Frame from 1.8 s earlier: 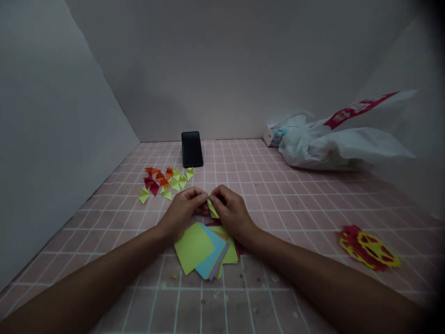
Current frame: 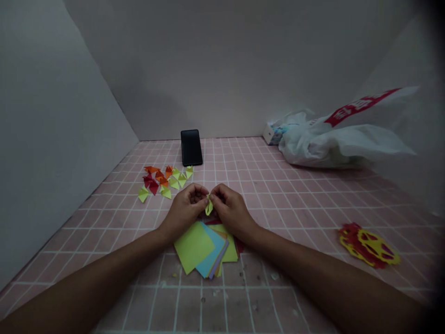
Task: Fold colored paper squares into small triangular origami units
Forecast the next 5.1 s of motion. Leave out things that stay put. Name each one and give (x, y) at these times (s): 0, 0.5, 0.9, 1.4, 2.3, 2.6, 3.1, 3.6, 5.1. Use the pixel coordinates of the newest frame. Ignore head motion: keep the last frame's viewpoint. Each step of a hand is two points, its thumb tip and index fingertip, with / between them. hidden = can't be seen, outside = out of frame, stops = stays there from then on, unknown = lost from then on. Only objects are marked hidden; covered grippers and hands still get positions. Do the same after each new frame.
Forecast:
small yellow-green folded paper: (209, 206) (209, 206) (210, 209) (210, 209) (208, 208) (208, 209) (209, 206) (210, 201) (212, 190)
left hand: (212, 199)/(208, 196) (210, 198)/(209, 201) (212, 203)/(211, 205) (213, 201)/(210, 204) (212, 198)/(209, 204) (212, 199)/(210, 204) (211, 198)/(208, 203) (208, 196)/(207, 194) (201, 193)/(202, 192)

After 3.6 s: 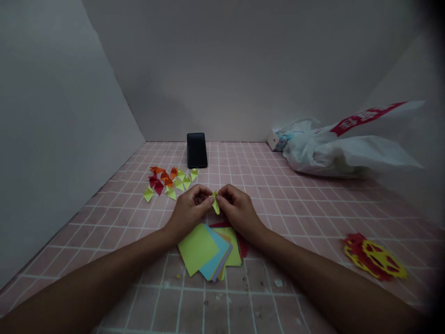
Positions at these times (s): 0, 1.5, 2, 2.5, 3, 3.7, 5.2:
small yellow-green folded paper: (216, 204) (217, 193) (214, 190) (210, 194) (211, 192) (215, 189) (214, 194)
left hand: (214, 199)/(213, 197) (207, 195)/(208, 194) (210, 192)/(206, 192) (209, 190)/(204, 189) (211, 192)/(207, 190) (215, 198)/(210, 193) (214, 200)/(208, 192)
right hand: (217, 197)/(219, 202) (216, 199)/(220, 202) (219, 191)/(218, 191) (216, 193)/(215, 195) (215, 196)/(218, 197) stops

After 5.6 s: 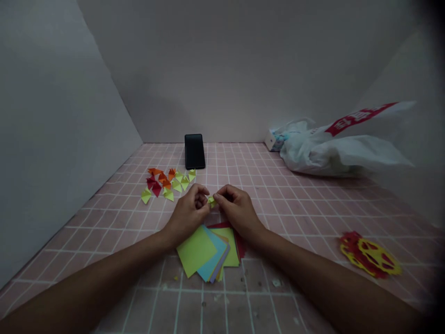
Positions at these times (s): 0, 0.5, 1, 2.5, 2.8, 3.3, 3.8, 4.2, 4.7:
left hand: (209, 204)/(209, 196) (212, 200)/(210, 205) (213, 200)/(210, 206) (214, 200)/(211, 207) (214, 202)/(210, 208) (208, 195)/(204, 202) stops
right hand: (216, 195)/(216, 202) (218, 191)/(222, 199) (221, 188)/(226, 196) (218, 191)/(223, 199) (218, 192)/(222, 199) (212, 198)/(215, 200) (214, 196)/(217, 200) (213, 198)/(217, 202) (210, 200)/(216, 205)

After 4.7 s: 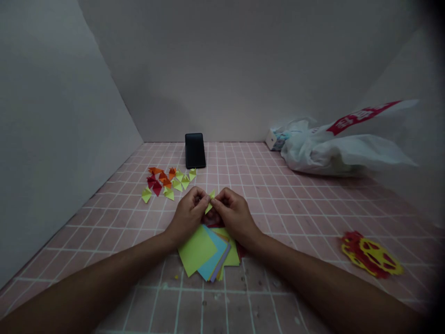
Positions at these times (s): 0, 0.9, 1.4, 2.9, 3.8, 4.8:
small yellow-green folded paper: (209, 203) (209, 201) (210, 205) (214, 195) (211, 192) (209, 191)
left hand: (211, 196)/(208, 200) (210, 194)/(207, 203) (212, 197)/(210, 207) (213, 197)/(207, 199) (210, 193)/(204, 195) (203, 189)/(200, 187)
right hand: (210, 199)/(217, 204) (211, 198)/(216, 206) (211, 197)/(215, 203) (220, 189)/(223, 198) (219, 189)/(222, 197) (216, 190)/(219, 197)

